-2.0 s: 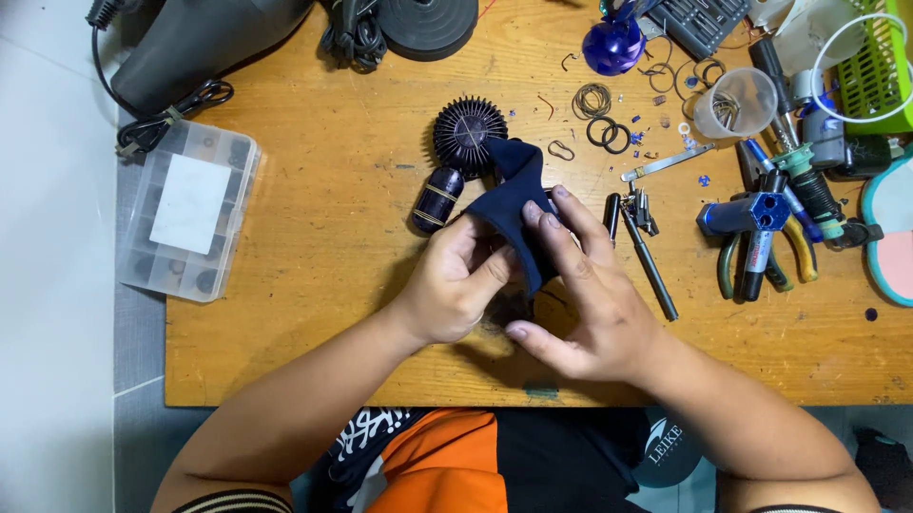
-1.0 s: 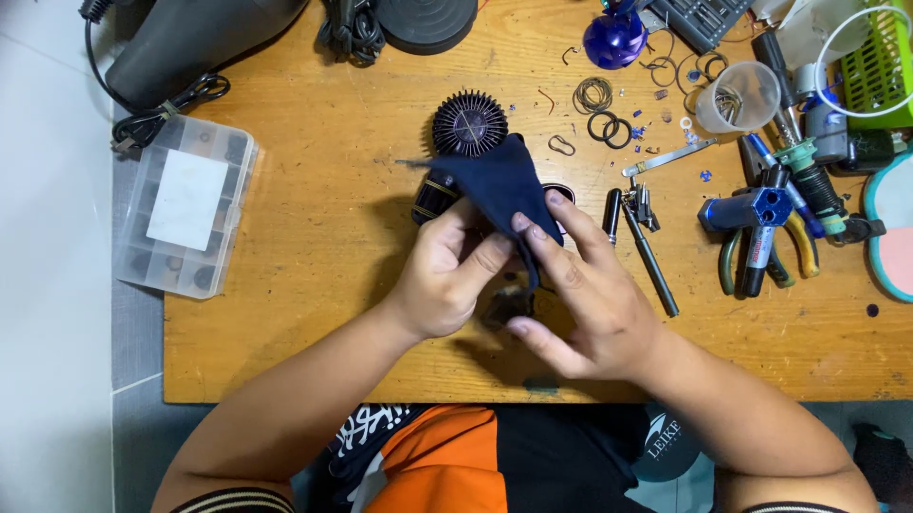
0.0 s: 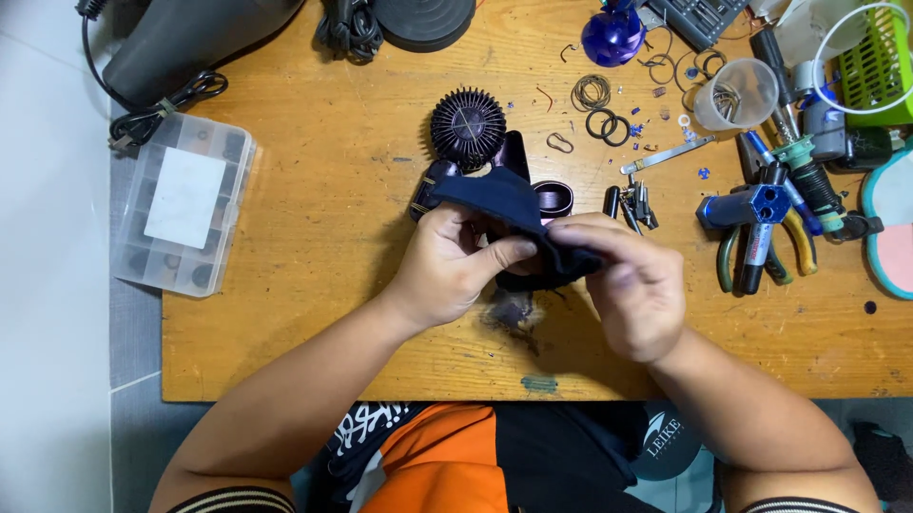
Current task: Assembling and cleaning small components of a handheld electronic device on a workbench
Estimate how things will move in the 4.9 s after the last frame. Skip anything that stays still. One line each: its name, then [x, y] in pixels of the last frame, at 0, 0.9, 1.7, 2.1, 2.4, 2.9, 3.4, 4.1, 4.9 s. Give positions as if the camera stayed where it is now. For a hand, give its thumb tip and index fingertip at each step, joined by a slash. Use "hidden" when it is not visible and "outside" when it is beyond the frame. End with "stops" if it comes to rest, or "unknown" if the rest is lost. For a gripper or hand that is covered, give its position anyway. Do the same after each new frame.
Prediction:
navy blue cloth: [516, 217] [530, 243] [545, 249] [536, 243] [534, 249] [547, 251] [556, 267] [541, 248] [572, 258]
dark cover plate with blue emblem: hidden hidden [519, 231] hidden hidden hidden [537, 258] [509, 229] [518, 227]
left hand: [536, 243]/[531, 216] [527, 237]/[520, 220] [506, 221]/[524, 222] [507, 216]/[525, 246] [503, 222]/[544, 243] [539, 255]/[547, 246] [536, 252]/[537, 233] [521, 245]/[515, 219] [498, 206]/[541, 216]
right hand: [616, 257]/[561, 236] [550, 246]/[550, 249] [562, 255]/[561, 250] [552, 262]/[554, 251] [551, 272]/[550, 259] [568, 258]/[565, 250] [573, 239]/[562, 244] [549, 261]/[553, 259] [566, 259]/[559, 247]

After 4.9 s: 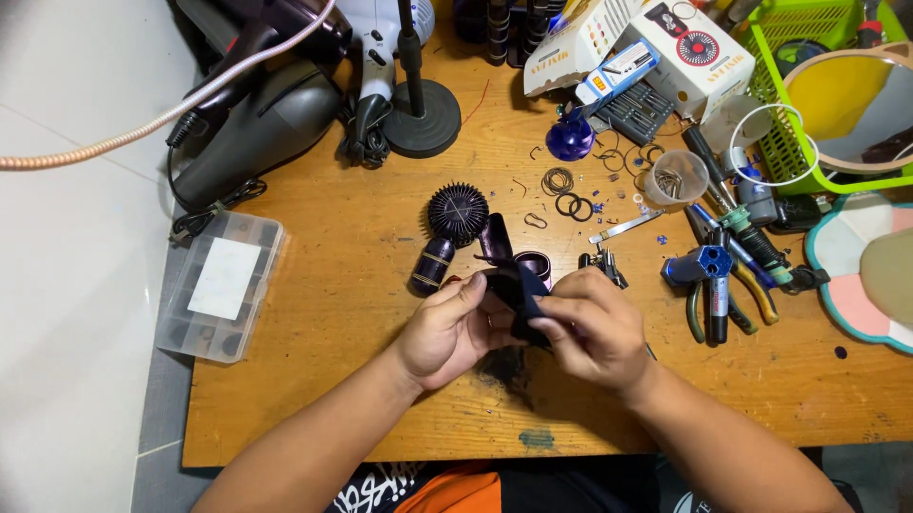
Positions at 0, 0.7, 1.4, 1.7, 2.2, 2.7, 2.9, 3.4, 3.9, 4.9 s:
navy blue cloth: [528, 302] [519, 288] [589, 333] [534, 327] stops
dark cover plate with blue emblem: [499, 289] [479, 279] [459, 269] [497, 288] [541, 280] [541, 300] [533, 306] [513, 286] [511, 291] [500, 297]
red plastic frame: [452, 282] [452, 282] [452, 282] [459, 292] [468, 304] [473, 280] [479, 289] [482, 281] [481, 281] [489, 285]
left hand: [482, 273]/[518, 279] [501, 301]/[516, 264] [460, 263]/[471, 237] [486, 281]/[495, 265] [491, 327]/[440, 305] [502, 299]/[495, 287] [504, 297]/[497, 278] [507, 305]/[511, 262] [502, 299]/[509, 258] [509, 317]/[510, 259]
right hand: [538, 312]/[532, 303] [523, 308]/[513, 301] [569, 315]/[596, 328] [517, 322]/[528, 277] [556, 277]/[544, 253] [552, 292]/[558, 251] [541, 304]/[547, 273] [518, 309]/[524, 275] [505, 324]/[520, 273] [498, 334]/[511, 288]

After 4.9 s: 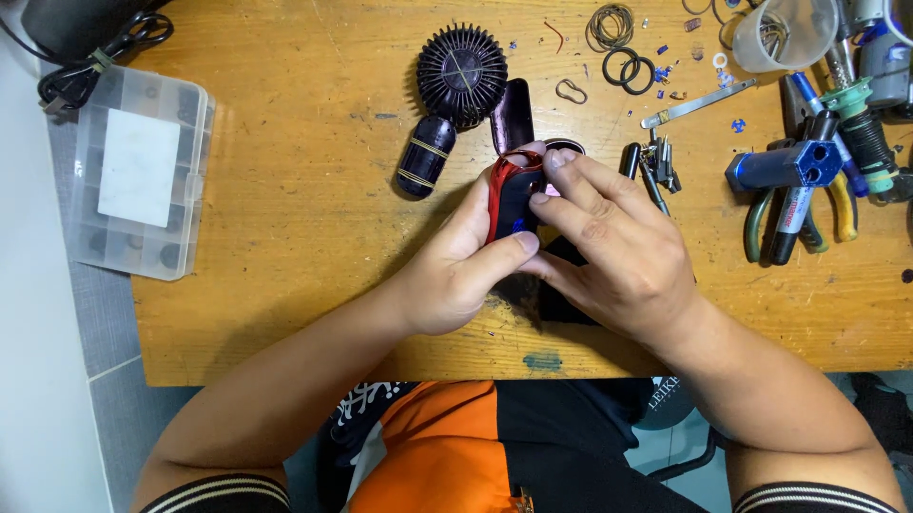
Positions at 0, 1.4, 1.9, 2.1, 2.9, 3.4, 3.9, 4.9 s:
dark cover plate with blue emblem: [519, 207] [539, 246] [539, 240] [557, 204] [537, 216] hidden hidden [530, 205]
red plastic frame: [505, 188] [541, 228] [542, 222] [560, 188] [543, 202] [534, 203] [541, 202] [543, 185]
purple oval socket base: [564, 154] [564, 154] [564, 154] [564, 154] [520, 209] [514, 213] [525, 216] [530, 222]
glossy dark purple cover shell: [512, 114] [512, 114] [512, 114] [512, 114] [512, 114] [512, 114] [512, 114] [536, 102]
left hand: [531, 235]/[537, 151] [543, 269]/[561, 203] [536, 257]/[529, 204] [543, 248]/[529, 170] [516, 233]/[513, 186] [513, 230]/[524, 183] [521, 225]/[523, 198] [521, 221]/[508, 177]
right hand: [514, 257]/[538, 198] [555, 253]/[543, 197] [549, 250]/[551, 194] [569, 212]/[588, 159] [548, 220]/[557, 185] [536, 226]/[538, 180] [541, 221]/[534, 183] [561, 106]/[584, 140]

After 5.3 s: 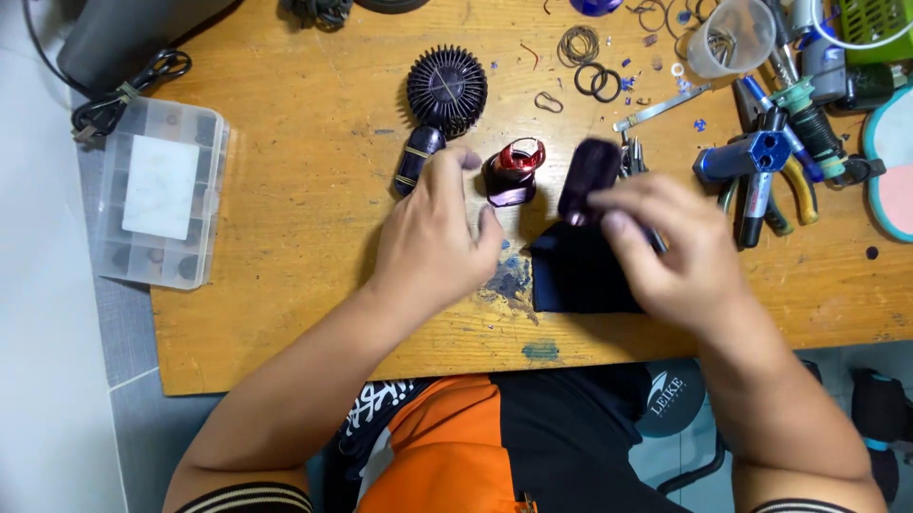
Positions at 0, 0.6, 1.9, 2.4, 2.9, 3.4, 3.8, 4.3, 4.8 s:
navy blue cloth: [582, 271] [559, 278] [546, 292] [551, 293] [574, 263] [549, 244] [561, 241] [546, 257] [546, 257]
glossy dark purple cover shell: [588, 181] [475, 188] hidden [544, 253] [550, 247] [544, 222] [535, 226] [524, 231] [513, 236]
left hand: [490, 209]/[471, 163] [473, 190]/[511, 179] [525, 267]/[547, 262] [520, 276]/[544, 262] [541, 248]/[531, 275] [536, 241]/[524, 274] [528, 325]/[517, 302] [498, 298]/[492, 277] [497, 243]/[534, 218]
right hand: [610, 215]/[592, 200] [568, 254]/[572, 242] [570, 274]/[608, 251] [578, 243]/[548, 234] [617, 189]/[608, 160] [565, 246]/[548, 222] [602, 207]/[572, 225] [566, 214]/[562, 244] [548, 218]/[559, 252]

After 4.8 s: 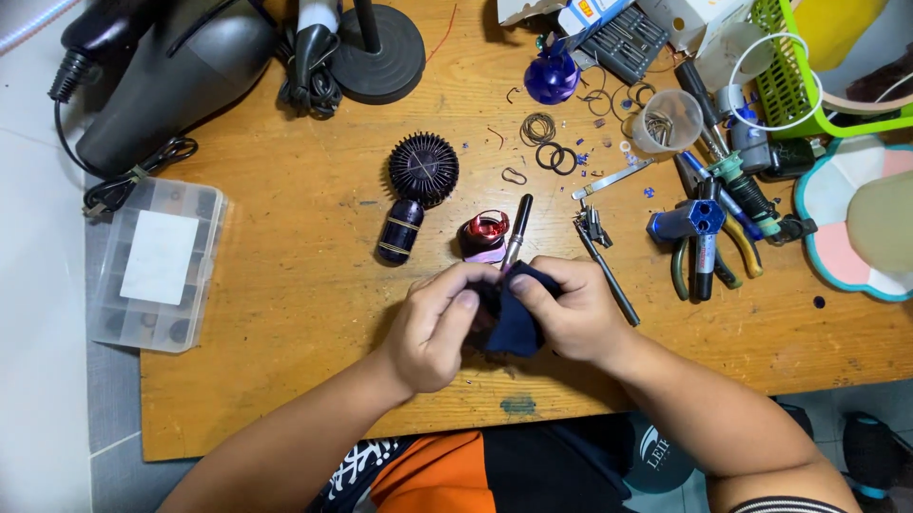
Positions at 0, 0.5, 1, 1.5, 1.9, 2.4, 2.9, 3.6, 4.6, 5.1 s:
navy blue cloth: [514, 313] [483, 334] [498, 333] [485, 318] [492, 289] [512, 312] [489, 299] [489, 301] [481, 284] [487, 274]
black brush with purple bristles: [516, 235] [516, 235] [566, 204] [573, 211] stops
left hand: [470, 301]/[503, 278] [471, 309]/[480, 302] [490, 312]/[498, 302] [481, 270]/[480, 263] [481, 266]/[484, 264] [484, 278]/[479, 242] [490, 269]/[491, 289] [490, 268]/[481, 292] [473, 258]/[466, 285] [492, 271]/[478, 286]
right hand: [519, 276]/[530, 306] [549, 245]/[527, 239] [558, 247]/[563, 239] [505, 302]/[500, 300] [524, 279]/[504, 271] [531, 265]/[512, 251] [517, 274]/[492, 247] [524, 275]/[520, 283] [507, 288]/[507, 303] [517, 280]/[513, 296]

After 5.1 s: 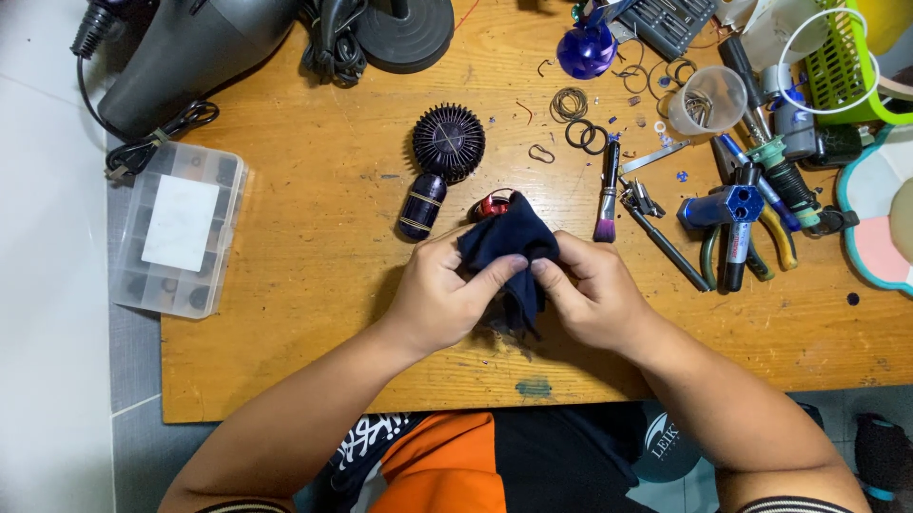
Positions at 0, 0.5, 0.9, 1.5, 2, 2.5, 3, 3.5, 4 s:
left hand: [519, 250]/[503, 266] [521, 253]/[515, 276] [506, 243]/[505, 251] [512, 245]/[508, 259] [512, 251]/[511, 262] [506, 250]/[501, 258] [509, 250]/[502, 266] [499, 238]/[502, 247] [511, 253]/[517, 254]
right hand: [541, 261]/[536, 278] [536, 266]/[539, 261] [533, 266]/[532, 265] [531, 266]/[543, 265] [530, 272]/[545, 271] [536, 271]/[541, 270] [536, 255]/[546, 260] [554, 244]/[553, 274] [546, 249]/[550, 252]

